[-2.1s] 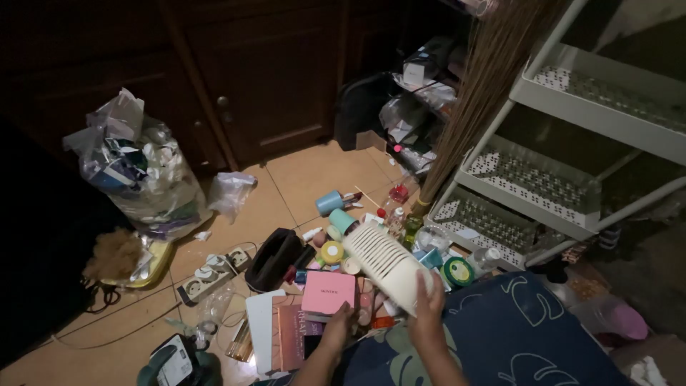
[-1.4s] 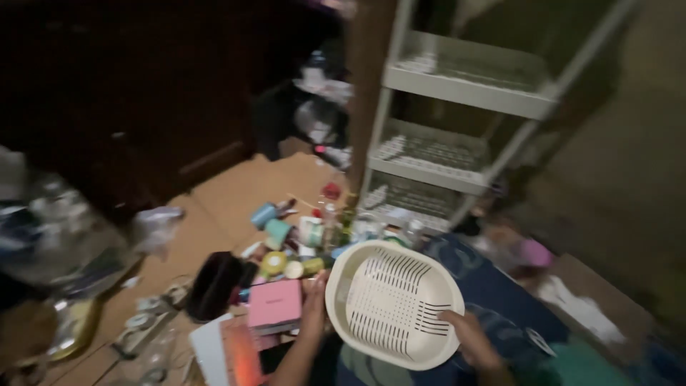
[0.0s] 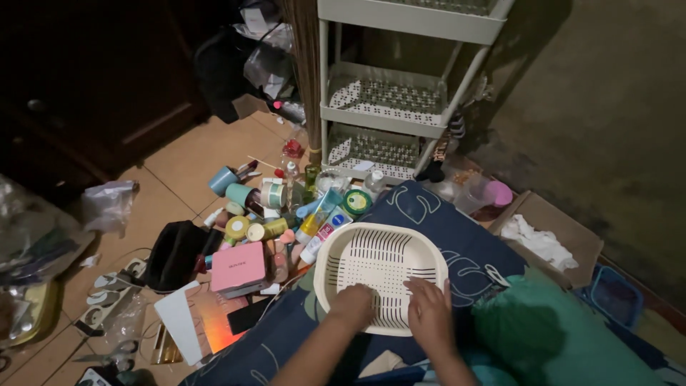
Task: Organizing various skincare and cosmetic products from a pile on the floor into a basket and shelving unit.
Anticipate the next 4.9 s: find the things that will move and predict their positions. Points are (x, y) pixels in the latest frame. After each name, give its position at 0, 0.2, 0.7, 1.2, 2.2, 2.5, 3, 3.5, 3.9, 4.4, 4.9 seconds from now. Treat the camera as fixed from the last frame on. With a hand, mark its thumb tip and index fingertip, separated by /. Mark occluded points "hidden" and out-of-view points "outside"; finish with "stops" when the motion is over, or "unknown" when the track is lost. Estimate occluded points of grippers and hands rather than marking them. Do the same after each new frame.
cream slotted plastic basket: (381, 279) (378, 279) (378, 292) (374, 291) (377, 288) (384, 273) stops
left hand: (368, 308)/(366, 302) (368, 301)/(366, 301) (254, 314)/(255, 307) (271, 338)/(231, 305) (366, 353)/(349, 300) (372, 346)/(367, 317) (336, 366)/(338, 355) (327, 374)/(324, 345) (309, 383)/(282, 331) (251, 310)/(211, 275) (230, 257)/(212, 237)
right hand: (414, 300)/(407, 284) (413, 297)/(410, 274) (333, 335)/(333, 332) (398, 315)/(390, 290) (395, 304)/(393, 305) (368, 337)/(373, 335) (354, 356)/(345, 342) (337, 355)/(333, 338) (325, 364)/(318, 328) (265, 316)/(270, 273) (257, 261)/(267, 236)

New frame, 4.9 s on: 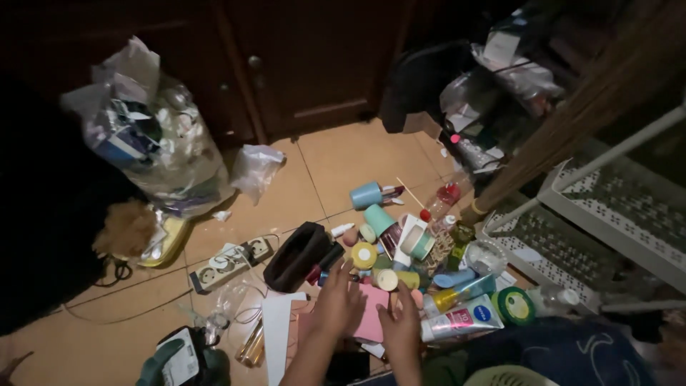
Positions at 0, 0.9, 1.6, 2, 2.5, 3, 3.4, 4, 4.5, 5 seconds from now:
yellow Daily Matte powder jar: (363, 255) (367, 251) (399, 291) (451, 343) outside (483, 371) (483, 375) outside stops
left hand: (358, 292)/(349, 261) (364, 259)/(363, 242) (370, 279)/(389, 280) (427, 312)/(434, 306) (489, 377)/(490, 343) (459, 371)/(460, 338) (462, 379)/(452, 341) (452, 385)/(436, 341) (341, 333)/(326, 302) (334, 312)/(320, 299)
right hand: (378, 306)/(399, 283) (374, 311)/(391, 289) (386, 318)/(426, 270) (443, 374)/(484, 326) outside/(537, 381) outside/(508, 359) outside/(510, 359) outside/(537, 380) outside/(478, 353) (377, 334)/(388, 320)

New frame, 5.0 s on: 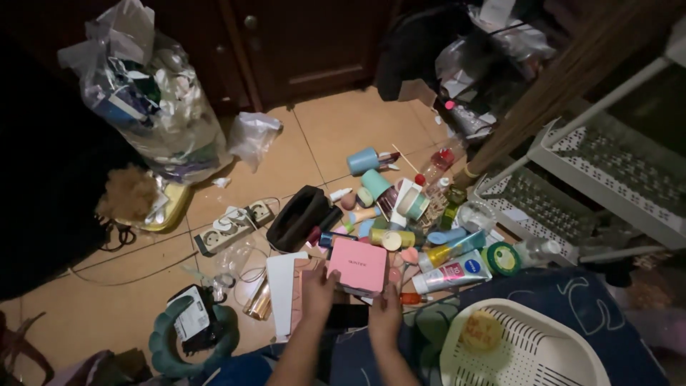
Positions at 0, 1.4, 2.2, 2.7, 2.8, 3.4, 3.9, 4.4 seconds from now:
pink square box: (357, 265) (297, 281) stops
round red compact: hidden (367, 252) (370, 252) (375, 251) (372, 251) (389, 264) (489, 325) (470, 316)
left hand: (336, 271)/(323, 260) (278, 297)/(262, 284) (365, 252)/(361, 241) (375, 254)/(369, 244) (376, 253)/(366, 249) (381, 286)/(356, 252) (482, 360)/(480, 311) (479, 352)/(477, 309)
right hand: (376, 293)/(387, 280) (327, 299)/(331, 285) (381, 290)/(388, 280) (376, 290)/(384, 276) (374, 288)/(382, 275) (400, 271)/(394, 259) (504, 337)/(506, 315) (485, 331)/(486, 316)

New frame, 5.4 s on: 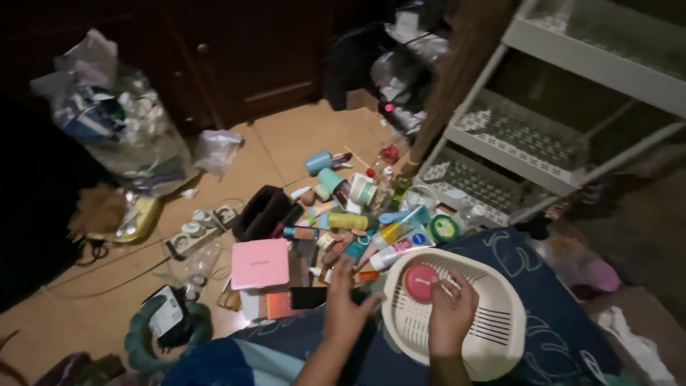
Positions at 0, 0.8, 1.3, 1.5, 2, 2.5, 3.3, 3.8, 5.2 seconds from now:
round light blue compact: (325, 221) (325, 221) (325, 221) (325, 221) (320, 217) (318, 226) (421, 277) (421, 281) hidden
left hand: (382, 296)/(349, 259) (306, 266)/(266, 238) (320, 220)/(316, 215) (321, 225)/(320, 223) (317, 223)/(311, 218) (306, 224)/(304, 221) (406, 277)/(411, 259) (406, 284)/(414, 264) (328, 256)/(316, 239)
right hand: (434, 282)/(450, 272) (337, 271)/(357, 253) (330, 272)/(346, 259) (335, 283)/(352, 268) (341, 301)/(356, 286) (335, 242)/(347, 232) (426, 283)/(432, 273) (423, 284)/(429, 273) (373, 183)/(377, 166)

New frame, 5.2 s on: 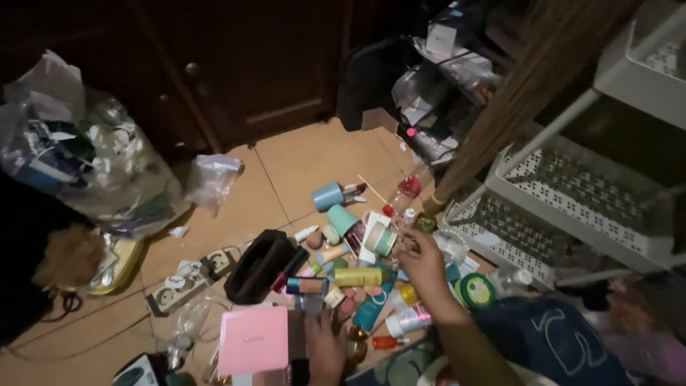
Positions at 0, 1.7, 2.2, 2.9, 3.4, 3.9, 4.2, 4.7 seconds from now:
round peach compact: hidden (369, 223) (377, 209) (414, 294) outside outside outside outside
right hand: (400, 251)/(405, 230) (374, 231)/(378, 218) (377, 221)/(380, 207) (414, 315)/(427, 295) outside/(467, 381) outside outside outside/(488, 381)

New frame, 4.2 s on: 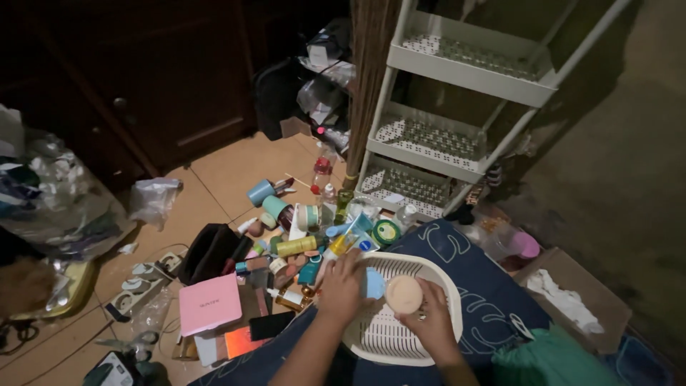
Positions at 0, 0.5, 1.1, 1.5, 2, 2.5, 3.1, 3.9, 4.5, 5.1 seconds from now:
round light blue compact: (372, 283) (331, 267) (353, 276) (371, 280) stops
round peach compact: (404, 294) (377, 286) (373, 285) (374, 287) (369, 286) (369, 284) (367, 291) stops
left hand: (371, 302)/(365, 264) (336, 285)/(319, 252) (355, 297)/(343, 258) (372, 302)/(364, 263) (355, 307)/(345, 263) (352, 306)/(341, 266) (351, 319)/(329, 278) (266, 335)/(217, 303) (275, 337)/(231, 308) (283, 334)/(238, 303)
right hand: (398, 317)/(417, 276) (371, 310)/(390, 274) (363, 305)/(385, 269) (376, 308)/(392, 272) (368, 308)/(383, 274) (367, 305)/(376, 279) (388, 312)/(407, 286) (296, 335)/(313, 293) (294, 334)/(310, 296) (300, 328)/(319, 291)

